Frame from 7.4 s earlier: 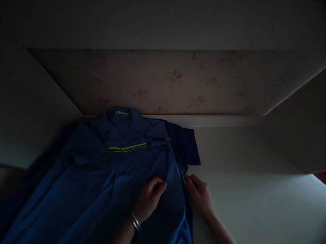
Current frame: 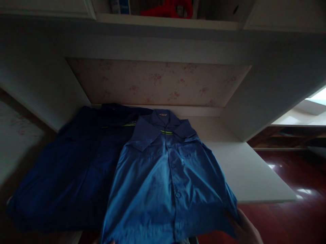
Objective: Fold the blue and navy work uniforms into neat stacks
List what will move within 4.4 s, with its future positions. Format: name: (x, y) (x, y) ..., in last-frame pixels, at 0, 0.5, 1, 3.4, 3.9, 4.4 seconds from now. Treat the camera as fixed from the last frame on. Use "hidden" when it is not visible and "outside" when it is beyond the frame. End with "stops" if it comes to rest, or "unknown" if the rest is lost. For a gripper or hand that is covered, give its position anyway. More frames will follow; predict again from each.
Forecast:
light blue short-sleeved work shirt: (168, 180) (174, 171) (191, 144) (208, 127) stops
navy work shirt with thin reflective stripe: (71, 173) (71, 173) (71, 173) (107, 164) (147, 167) (155, 164)

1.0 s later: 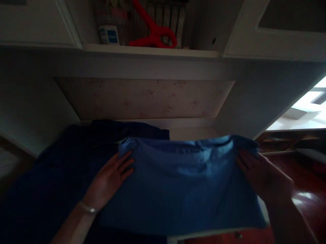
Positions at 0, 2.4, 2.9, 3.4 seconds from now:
light blue short-sleeved work shirt: (183, 186) (202, 147) stops
navy work shirt with thin reflective stripe: (56, 180) (75, 189) (102, 202) (136, 184)

